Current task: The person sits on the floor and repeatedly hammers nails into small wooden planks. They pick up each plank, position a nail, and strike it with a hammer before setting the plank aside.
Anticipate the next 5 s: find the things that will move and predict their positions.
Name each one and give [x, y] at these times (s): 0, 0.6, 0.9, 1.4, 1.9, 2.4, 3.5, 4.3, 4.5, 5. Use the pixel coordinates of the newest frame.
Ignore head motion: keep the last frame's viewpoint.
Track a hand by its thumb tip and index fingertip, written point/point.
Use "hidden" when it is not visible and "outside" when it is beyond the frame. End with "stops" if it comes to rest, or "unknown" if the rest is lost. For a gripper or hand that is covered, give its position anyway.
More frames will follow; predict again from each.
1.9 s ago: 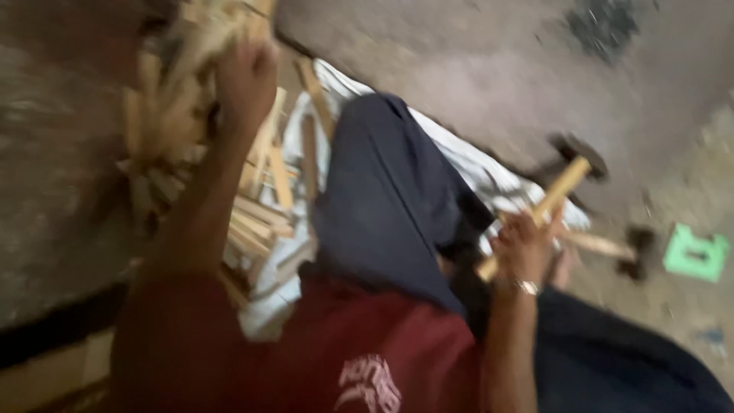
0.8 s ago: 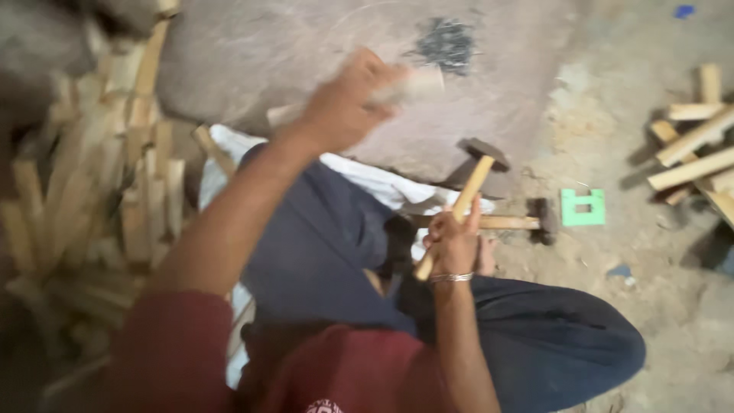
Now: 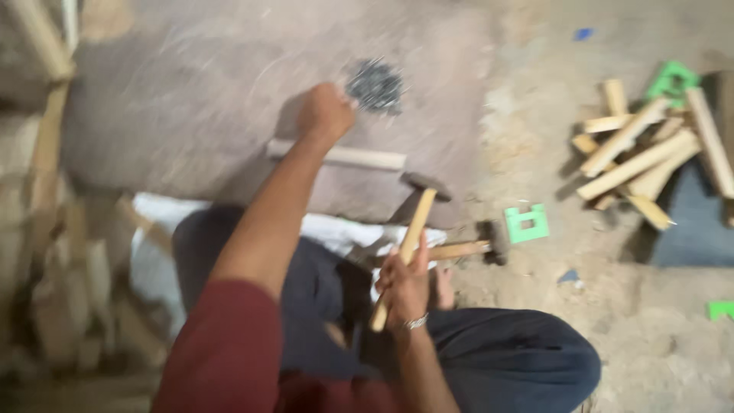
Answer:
hammer with light wooden handle: [413, 239] [418, 219] [402, 232] [409, 243] [411, 225] [413, 195] [415, 259] [417, 252] [418, 246] [419, 228]
pale greyish wooden plank: [336, 155] [336, 155] [315, 171] [318, 164] [317, 162] [314, 158] [363, 139] [336, 159] stops
left hand: [346, 103]/[336, 99] [340, 131]/[338, 124] [366, 166]/[365, 161] [381, 157]/[382, 153] [381, 163]/[386, 155] [378, 165]/[374, 125] [377, 136]/[367, 110] [351, 171]/[346, 151] [347, 131]/[343, 130] [349, 161]/[346, 157]
right hand: [391, 252]/[422, 228] [390, 242]/[426, 214] [377, 252]/[411, 217] [387, 263]/[422, 231] [390, 255]/[420, 221] [394, 241]/[415, 209] [396, 268]/[429, 240] [395, 268]/[432, 239] [395, 266]/[431, 239] [392, 258]/[419, 227]

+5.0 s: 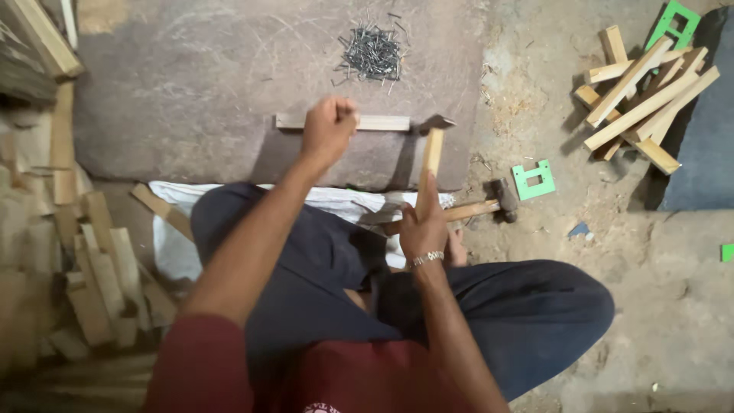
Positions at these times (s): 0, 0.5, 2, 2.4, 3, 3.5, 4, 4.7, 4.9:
hammer with light wooden handle: [429, 176] [427, 194] [420, 145] [406, 154] [419, 211] [416, 216] [405, 194] [399, 204] [406, 204]
pale greyish wooden plank: [343, 122] [326, 117] [325, 115] [324, 117] [305, 121] [665, 55] hidden hidden hidden
yellow wooden plank with orange-brown end: hidden hidden hidden hidden hidden hidden hidden [130, 285] [97, 213]
left hand: [357, 114]/[353, 110] [386, 119]/[387, 115] [382, 116]/[380, 77] [372, 117]/[369, 74] [328, 127]/[331, 108] [627, 59]/[611, 11] [94, 248]/[80, 241] [114, 326]/[109, 304] [83, 297]/[100, 263]
right hand: [404, 207]/[430, 174] [407, 217]/[437, 184] [407, 186]/[424, 154] [401, 193]/[412, 158] [404, 226]/[431, 197] [405, 217]/[430, 188] [396, 213]/[392, 209] [387, 219]/[400, 194] [393, 219]/[407, 196]

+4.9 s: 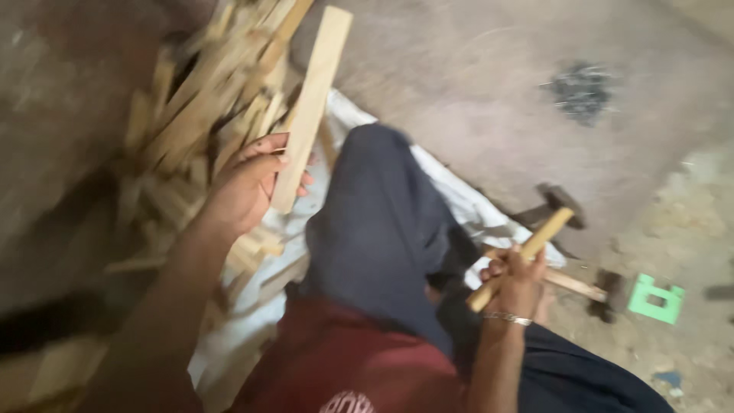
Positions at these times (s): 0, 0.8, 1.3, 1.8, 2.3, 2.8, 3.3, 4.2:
hammer with light wooden handle: [534, 244] [566, 257] [559, 256] [557, 254] [554, 244] [544, 251] [547, 248] [591, 201]
yellow wooden plank with orange-brown end: [311, 110] [513, 147] [496, 150] [496, 150] [496, 150] [484, 140] [484, 140] [491, 133]
left hand: [289, 158]/[307, 143] [533, 124]/[534, 117] [556, 110]/[548, 107] outside [482, 187]/[487, 183] [554, 166]/[559, 160] [547, 165]/[555, 161] [545, 164]/[564, 124]
right hand: [516, 250]/[537, 239] [544, 256]/[575, 254] [538, 251]/[570, 252] [519, 259]/[552, 254] [517, 250]/[575, 242] [518, 254]/[558, 247] [521, 253]/[559, 246] [548, 228]/[591, 211]

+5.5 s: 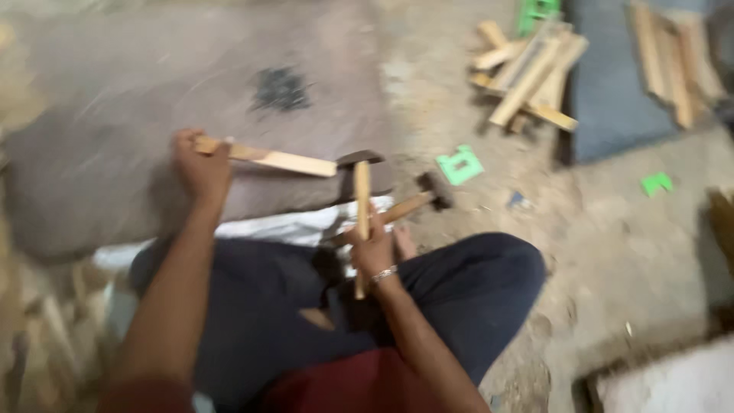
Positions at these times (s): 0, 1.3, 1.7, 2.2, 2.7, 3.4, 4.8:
hammer with light wooden handle: [362, 212] [364, 212] [351, 204] [361, 214] [359, 213] [338, 186] [374, 255]
yellow wooden plank with orange-brown end: [266, 157] [264, 176] [264, 176] [261, 176] [258, 174] [246, 171] [424, 138]
left hand: [228, 149]/[206, 143] [275, 104]/[271, 108] [279, 172]/[276, 167] [315, 158]/[314, 153] [315, 157]/[313, 152] [312, 160]/[295, 127] [421, 135]/[410, 118]
right hand: [349, 240]/[368, 204] [350, 226]/[374, 193] [341, 233]/[358, 199] [345, 235]/[368, 201] [344, 234]/[368, 199] [338, 222]/[343, 186] [360, 261]/[382, 234]

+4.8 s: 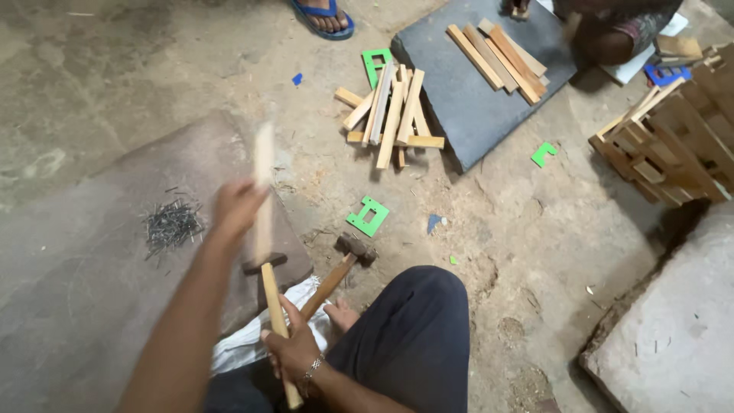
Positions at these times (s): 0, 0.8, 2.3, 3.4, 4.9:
hammer with light wooden handle: [278, 319] [244, 323] [262, 313] [262, 304] [256, 326]
golden yellow wooden plank: hidden hidden [139, 309] [134, 306] [108, 333]
left hand: [266, 190]/[253, 179] outside [157, 313]/[145, 295] [132, 276]/[125, 273] [167, 282]/[165, 272]
right hand: [262, 334]/[279, 294] [240, 338]/[244, 327] [250, 329]/[256, 305] [253, 325]/[267, 290] [251, 339]/[255, 303]

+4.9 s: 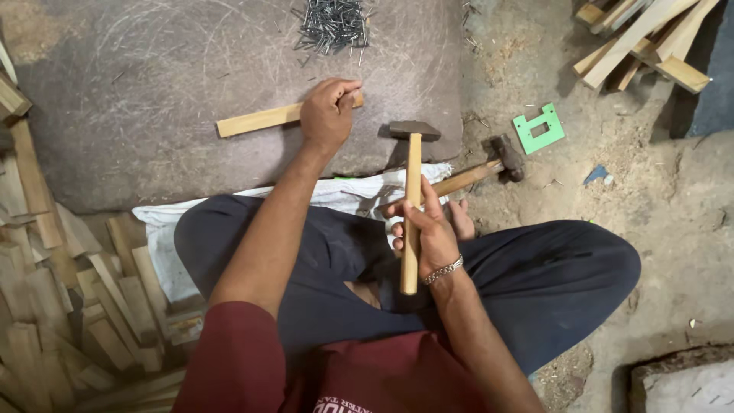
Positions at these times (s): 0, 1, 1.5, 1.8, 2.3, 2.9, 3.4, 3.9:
hammer with light wooden handle: [413, 195] [415, 116] [406, 148] [417, 201] [418, 210] [424, 201] [424, 196] [429, 162]
golden yellow wooden plank: [289, 114] [281, 113] [281, 112] [285, 129] [315, 128] [323, 131] [322, 117] [322, 117]
left hand: [352, 95]/[356, 85] [354, 98]/[334, 50] [349, 102]/[337, 64] [357, 104]/[348, 89] [269, 117]/[251, 115] [325, 134]/[323, 117] [363, 78]/[355, 79] [327, 104]/[323, 94]
right hand: [408, 205]/[419, 172] [400, 172]/[420, 134] [392, 188]/[412, 152] [404, 211]/[430, 177] [404, 220]/[433, 183] [408, 211]/[436, 177] [408, 209]/[436, 177] [405, 190]/[432, 152]

